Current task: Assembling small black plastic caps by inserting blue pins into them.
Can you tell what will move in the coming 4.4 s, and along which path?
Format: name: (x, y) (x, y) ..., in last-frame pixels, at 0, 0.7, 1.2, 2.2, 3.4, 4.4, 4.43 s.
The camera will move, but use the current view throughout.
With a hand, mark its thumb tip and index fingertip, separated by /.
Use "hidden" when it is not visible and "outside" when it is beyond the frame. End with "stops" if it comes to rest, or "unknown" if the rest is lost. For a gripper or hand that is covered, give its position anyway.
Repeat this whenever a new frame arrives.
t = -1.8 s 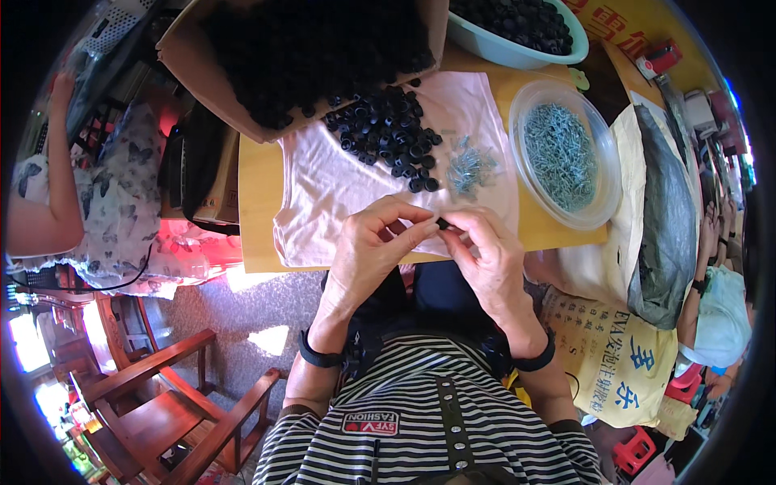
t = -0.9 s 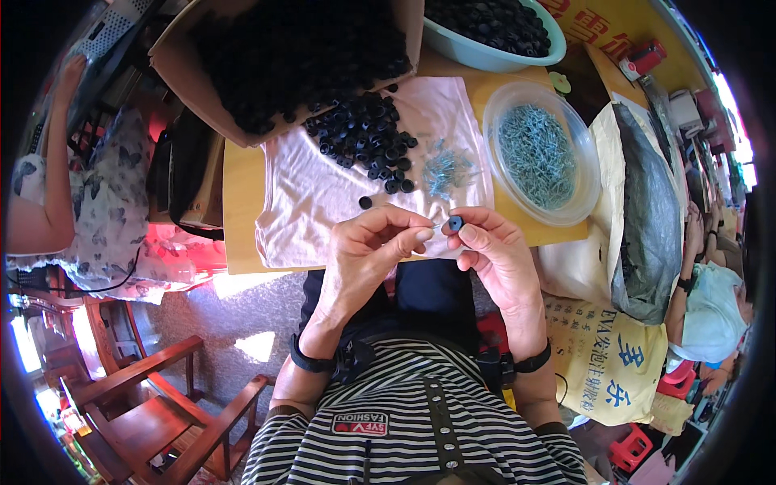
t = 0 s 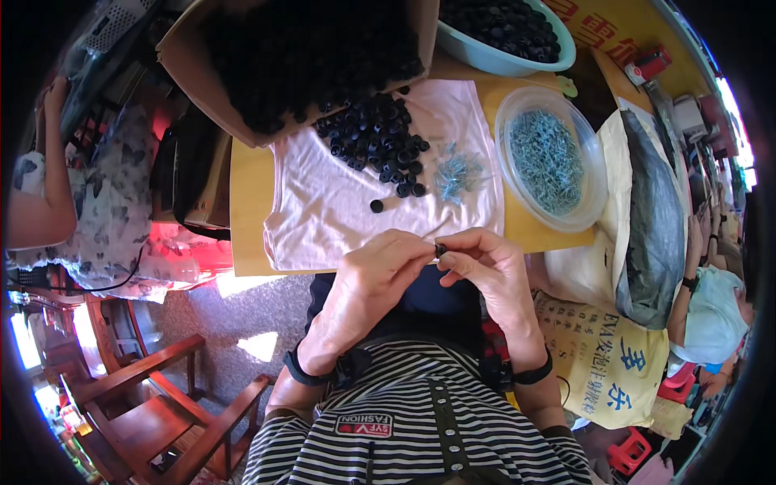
small black plastic disc: (439, 250) (438, 228) (436, 237) (470, 216) (458, 216) stops
black plastic cap: (377, 206) (378, 208) (399, 233) (423, 232) (450, 216) (459, 221) (459, 221)
thin blue pin: (434, 259) (430, 234) (423, 243) (469, 220) hidden hidden hidden
left hand: (421, 260)/(424, 248) (379, 221)/(372, 203) (397, 247)/(396, 217) (416, 249)/(415, 219) (435, 238)/(433, 207) (448, 242)/(445, 216) (448, 242)/(444, 217)
right hand: (446, 259)/(440, 243) (445, 235)/(439, 221) (441, 250)/(435, 223) (486, 220)/(463, 200) (468, 230)/(469, 199) (462, 239)/(470, 200) (462, 237)/(470, 199)

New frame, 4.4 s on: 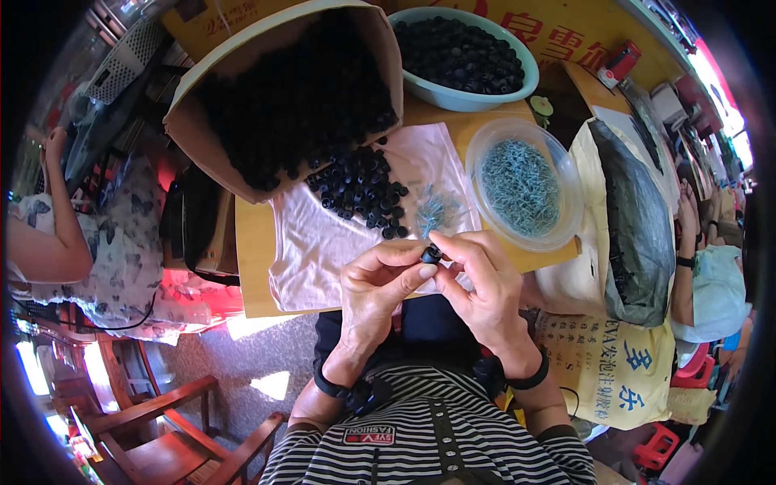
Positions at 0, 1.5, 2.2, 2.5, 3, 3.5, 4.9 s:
small black plastic disc: hidden hidden hidden hidden (431, 202) hidden (452, 263)
left hand: (426, 274)/(420, 253) (340, 231)/(351, 226) (344, 223)/(345, 210) (341, 217)/(340, 203) (345, 211)/(345, 199) (410, 187)/(408, 179) (395, 267)/(394, 260)
right hand: (439, 269)/(438, 236) (478, 60)/(491, 64) (420, 213)/(422, 210) (421, 196)/(420, 189) (434, 213)/(438, 203) (457, 280)/(453, 269) (458, 273)/(455, 258)

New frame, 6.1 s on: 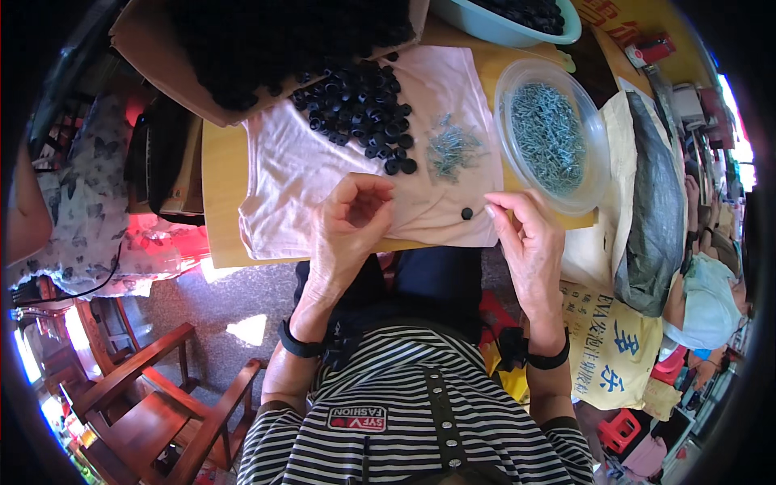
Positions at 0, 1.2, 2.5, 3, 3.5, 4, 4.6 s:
small black plastic disc: (467, 213) (465, 229) (454, 222) (453, 215) (447, 218) (450, 223) (478, 195)
thin blue pin: hidden (454, 233) (442, 228) (439, 218) (433, 222) (438, 222) (477, 199)
black plastic cap: hidden hidden hidden (377, 167) (420, 207) (423, 212) (429, 209)
left hand: (390, 208)/(388, 186) (442, 244)/(440, 185) (354, 152)/(356, 130) (380, 179)/(364, 159) (412, 234)/(405, 186) (413, 229)/(409, 195) (419, 231)/(415, 193)
right hand: (488, 212)/(492, 198) (477, 236)/(464, 215) (458, 234)/(453, 217) (455, 230)/(450, 207) (452, 234)/(445, 203) (462, 233)/(453, 205) (492, 200)/(470, 171)

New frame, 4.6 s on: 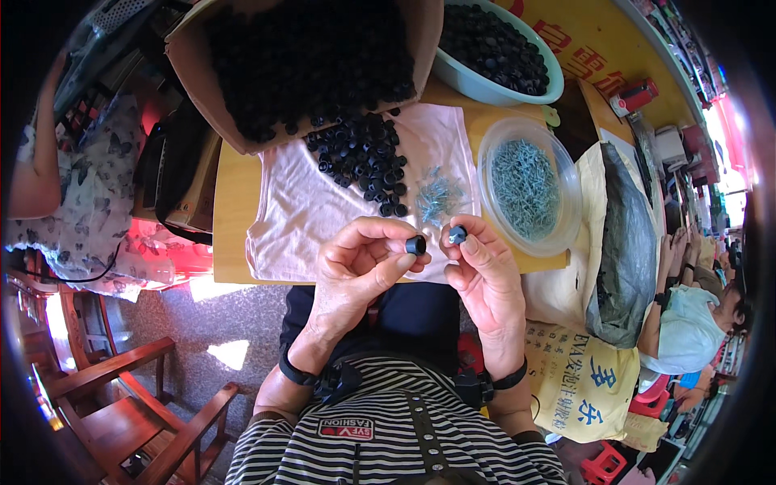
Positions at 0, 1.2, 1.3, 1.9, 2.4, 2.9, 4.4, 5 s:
small black plastic disc: (457, 235) (470, 237) (464, 239) (443, 245) (440, 243) (442, 241) (433, 230) hidden
black plastic cap: (416, 245) (421, 246) (421, 247) (428, 248) (432, 244) (433, 243) (427, 231) hidden
left hand: (407, 263)/(405, 231) (412, 262)/(412, 230) (412, 262)/(412, 231) (418, 262)/(415, 230) (417, 260)/(417, 232) (425, 259)/(423, 229) (416, 246)/(414, 227) (332, 211)/(336, 203)
right hand: (469, 240)/(452, 215) (482, 240)/(464, 221) (474, 248)/(462, 227) (448, 261)/(452, 233) (453, 257)/(451, 230) (449, 258)/(453, 225) (437, 245)/(446, 224) (524, 52)/(534, 54)

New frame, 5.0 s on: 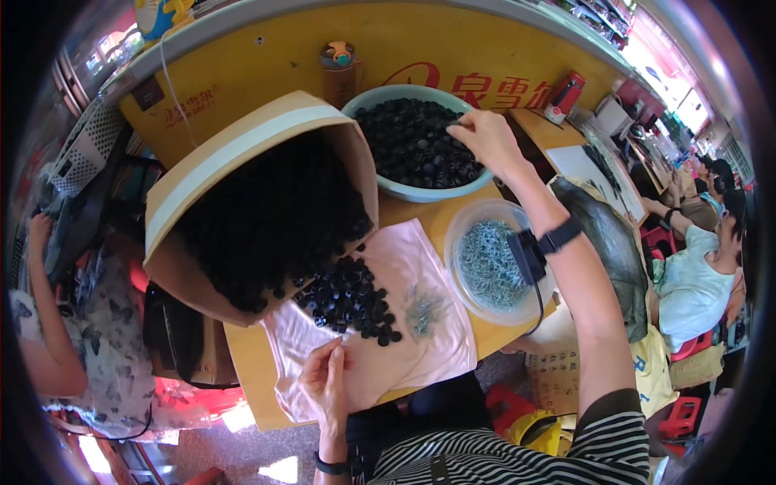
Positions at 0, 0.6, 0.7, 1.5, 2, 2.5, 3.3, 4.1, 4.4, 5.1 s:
small black plastic disc: hidden (395, 329) (395, 329) (395, 329) (394, 331) (385, 348) (447, 349) (457, 356) (456, 362) (429, 384)
thin blue pin: hidden hidden hidden hidden hidden hidden hidden (437, 365) (448, 372) (426, 389)
black plastic cap: hidden (383, 332) (383, 332) (384, 331) (384, 331) (380, 339) (373, 353) stops
left hand: (337, 349)/(338, 340) (343, 342)/(342, 331) (342, 340)/(341, 329) (383, 327)/(378, 320) (383, 338)/(378, 324) (382, 356)/(374, 340) (375, 358)/(370, 345) (423, 375)/(421, 367) (441, 380)/(437, 373) (419, 399)/(416, 393)
right hand: (452, 134)/(462, 129) (458, 294)/(451, 283) (445, 322)/(439, 314) (411, 327)/(414, 323) (412, 336)/(407, 324) (392, 354)/(387, 344) (456, 353)/(456, 348) (463, 359)/(454, 347) (470, 360)/(451, 353) (436, 392)/(429, 382)

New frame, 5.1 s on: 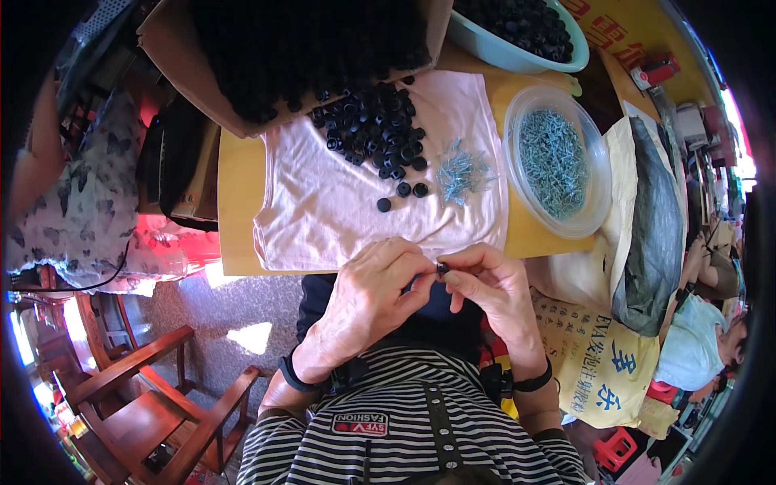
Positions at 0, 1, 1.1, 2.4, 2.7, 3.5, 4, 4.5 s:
small black plastic disc: (441, 267) (468, 208) (466, 208) (507, 202) (491, 211) (483, 214) (487, 216) (483, 221)
thin blue pin: (438, 270) (455, 210) (453, 211) (494, 209) (477, 211) hidden hidden hidden
black plastic cap: (383, 205) (436, 217) (437, 218) (465, 213) (457, 212) (476, 218) (484, 221) (483, 227)
left hand: (424, 281)/(424, 270) (424, 237)/(426, 198) (426, 237)/(427, 197) (451, 230)/(452, 194) (444, 231)/(442, 191) (457, 235)/(459, 202) (467, 241)/(468, 209) (469, 244)/(465, 221)
right hand: (449, 279)/(443, 264) (481, 219)/(472, 190) (483, 220)/(473, 189) (524, 211)/(502, 184) (504, 228)/(499, 195) (499, 235)/(499, 202) (498, 228)/(501, 199) (483, 231)/(497, 201)

